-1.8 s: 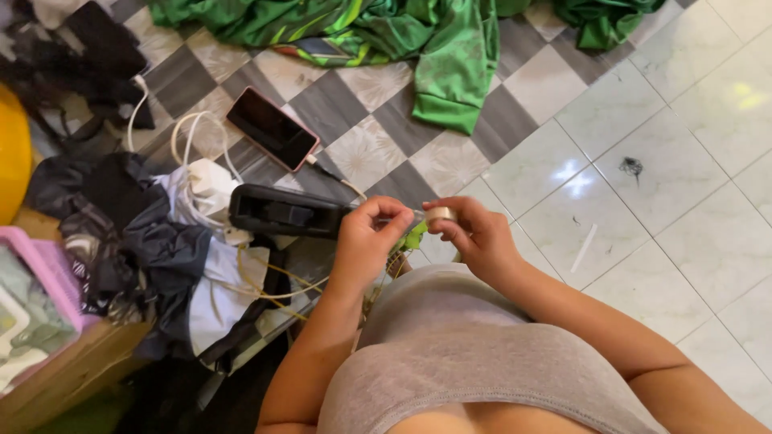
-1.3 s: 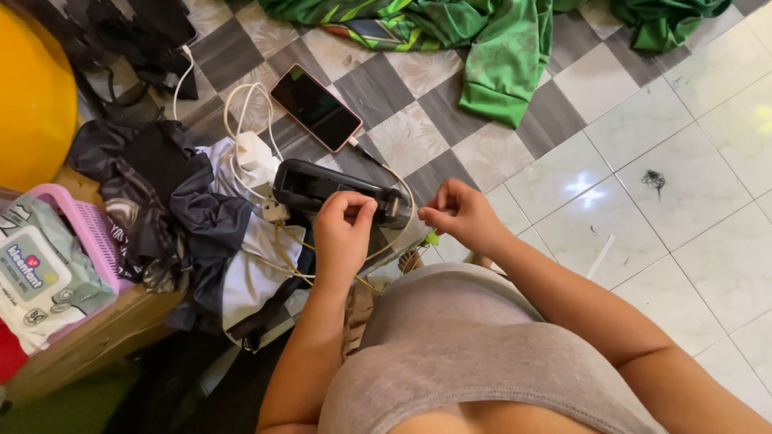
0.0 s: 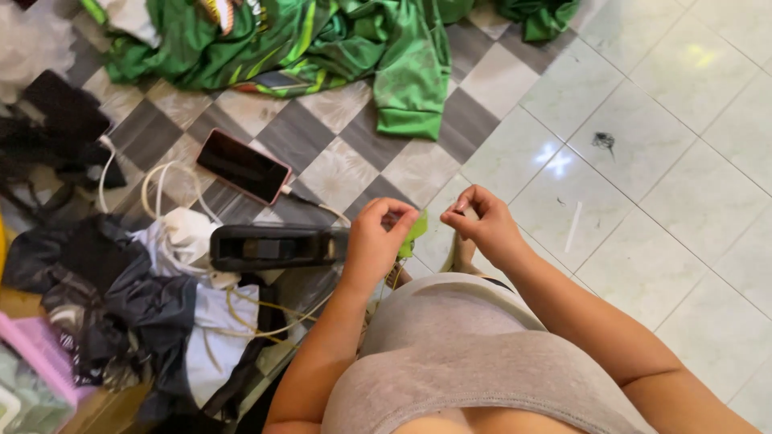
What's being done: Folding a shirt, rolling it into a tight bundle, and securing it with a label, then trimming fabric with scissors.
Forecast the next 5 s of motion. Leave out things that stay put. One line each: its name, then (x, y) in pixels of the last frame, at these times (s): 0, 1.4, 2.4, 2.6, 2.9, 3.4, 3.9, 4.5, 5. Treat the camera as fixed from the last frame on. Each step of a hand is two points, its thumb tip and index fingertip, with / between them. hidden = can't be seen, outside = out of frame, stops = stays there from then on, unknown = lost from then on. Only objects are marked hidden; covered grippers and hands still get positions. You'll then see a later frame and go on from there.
small roll of clear tape: (464, 211) (518, 177) (383, 249) (373, 249) (373, 247) (408, 223) (456, 227) (483, 189) (505, 198)
left hand: (417, 213)/(409, 212) (461, 147)/(465, 141) (299, 248)/(291, 253) (296, 253)/(286, 257) (294, 259)/(285, 264) (293, 262)/(282, 264) (407, 240)/(399, 240) (440, 180)/(431, 178) (411, 157)/(405, 138)
right hand: (443, 217)/(459, 211) (498, 180)/(513, 175) (362, 254)/(382, 256) (355, 255)/(375, 252) (359, 254)/(360, 252) (388, 222)/(389, 216) (430, 237)/(443, 225) (462, 190)/(475, 188) (485, 200)/(499, 197)

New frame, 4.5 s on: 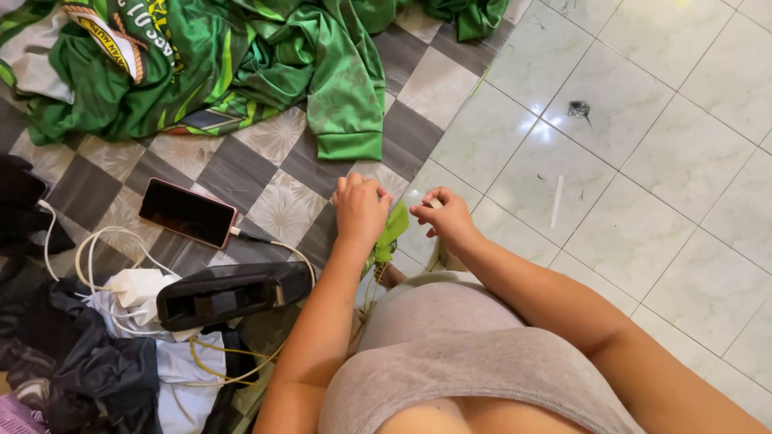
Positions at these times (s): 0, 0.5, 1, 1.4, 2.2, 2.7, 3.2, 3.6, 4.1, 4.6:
small roll of clear tape: (432, 205) (453, 215) (406, 252) (311, 295) (306, 286) (338, 282) (417, 249) (422, 223) (439, 233) (402, 273)
left hand: (390, 200)/(381, 199) (353, 184)/(341, 168) (374, 250)/(370, 247) (260, 305)/(258, 305) (243, 308)/(232, 314) (262, 318)/(253, 322) (373, 243)/(365, 242) (383, 212)/(376, 212) (351, 197)/(338, 180) (380, 273)/(376, 266)
right hand: (411, 210)/(425, 205) (433, 219)/(448, 214) (395, 257)/(388, 244) (299, 314)/(310, 298) (288, 292)/(292, 287) (310, 297)/(323, 277) (395, 258)/(407, 247) (402, 227)/(414, 224) (418, 238)/(430, 232) (381, 280)/(383, 264)

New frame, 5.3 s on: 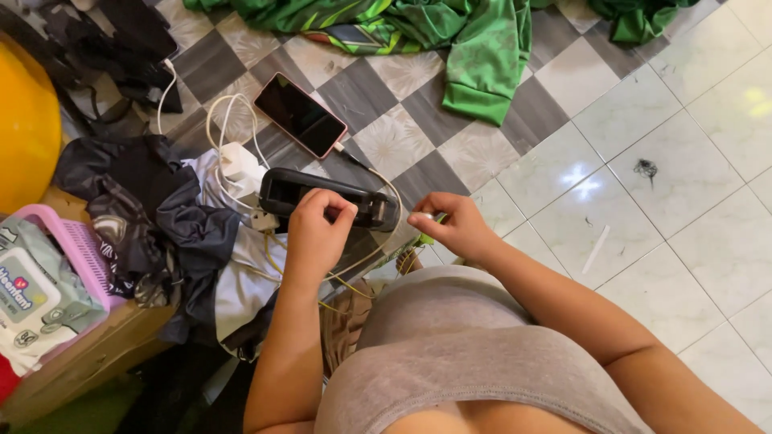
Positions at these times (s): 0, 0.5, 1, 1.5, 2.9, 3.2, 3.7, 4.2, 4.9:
small roll of clear tape: (426, 217) (413, 213) (453, 205) (512, 193) (530, 211) (521, 204) (549, 223) (538, 232) (483, 206)
left hand: (353, 210)/(348, 212) (345, 211)/(339, 213) (374, 219)/(368, 219) (441, 223)/(438, 223) (488, 194)/(479, 194) (476, 186)/(471, 183) (463, 168)/(464, 147) (530, 219)/(525, 214) (447, 204)/(447, 198)
right hand: (411, 218)/(425, 220) (399, 217)/(400, 214) (424, 208)/(438, 202) (485, 196)/(506, 190) (503, 209)/(521, 208) (494, 204)/(512, 205) (525, 221)/(542, 218) (516, 234)/(527, 225) (475, 207)/(478, 202)

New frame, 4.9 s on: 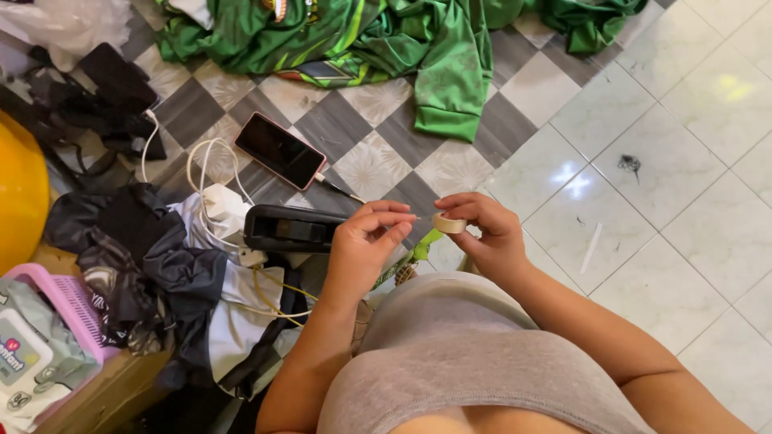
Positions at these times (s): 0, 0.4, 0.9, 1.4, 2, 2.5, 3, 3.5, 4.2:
small roll of clear tape: (449, 223) (433, 239) (437, 250) (424, 252) (415, 252) (429, 236) (420, 234) (402, 234) (417, 225)
left hand: (413, 225)/(413, 219) (408, 228)/(402, 216) (423, 253)/(427, 254) (431, 259)/(432, 260) (419, 263)/(421, 260) (415, 232)/(414, 235) (391, 228)/(388, 229) (330, 239)/(326, 241) (314, 245)/(315, 244)
right hand: (441, 225)/(443, 220) (437, 234)/(430, 236) (461, 269)/(451, 249) (433, 258)/(436, 262) (471, 243)/(470, 250) (443, 298)/(444, 300) (425, 240)/(419, 230) (384, 238)/(389, 240) (400, 222)/(402, 221)

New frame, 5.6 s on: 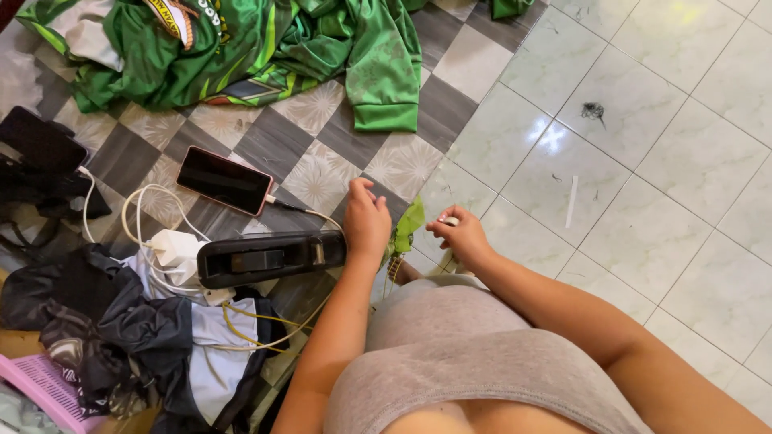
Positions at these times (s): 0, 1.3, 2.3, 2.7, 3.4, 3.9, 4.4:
small roll of clear tape: (449, 221) (366, 249) (385, 217) (438, 207) (432, 219) (440, 230) (363, 251)
left hand: (381, 201)/(368, 187) (286, 254)/(283, 257) (275, 263)/(266, 271) (385, 253)/(379, 250) (397, 221)/(383, 211) (418, 216)/(412, 215) (314, 259)/(313, 258)
right hand: (429, 226)/(439, 224) (351, 248)/(368, 258) (367, 215)/(368, 210) (422, 209)/(423, 200) (411, 229)/(426, 218) (415, 241)/(427, 227) (354, 262)/(364, 250)

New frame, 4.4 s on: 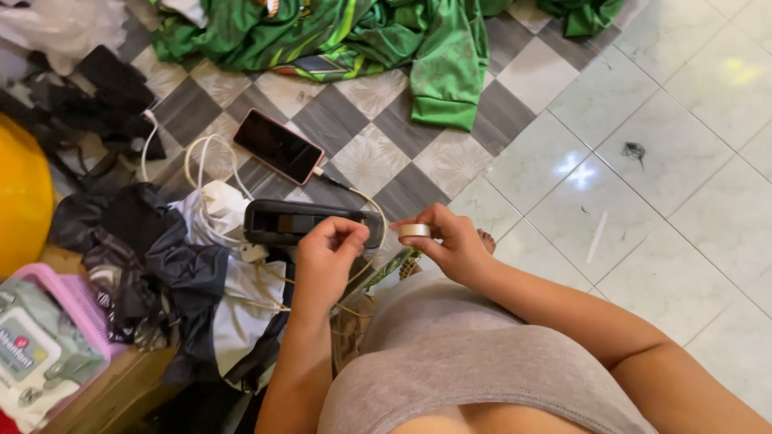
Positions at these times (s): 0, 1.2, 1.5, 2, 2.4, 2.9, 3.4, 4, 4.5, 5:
small roll of clear tape: (414, 230) (423, 209) (435, 223) (493, 231) (474, 234) (465, 233) (480, 244) (403, 237) (390, 231) (401, 221)
left hand: (364, 230)/(362, 229) (322, 228)/(313, 232) (371, 238)/(362, 239) (436, 236)/(432, 231) (431, 232)/(429, 229) (426, 221)/(415, 194) (461, 238)/(455, 232) (354, 247)/(352, 246) (325, 235)/(324, 238) (314, 233)/(312, 233)
right hand: (403, 239)/(414, 230) (403, 207)/(403, 202) (405, 237)/(417, 220) (468, 232)/(482, 226) (452, 241)/(464, 235) (446, 240)/(456, 235) (461, 248)/(472, 240) (392, 249)/(389, 233) (374, 233)/(389, 236) (386, 221)/(390, 216)

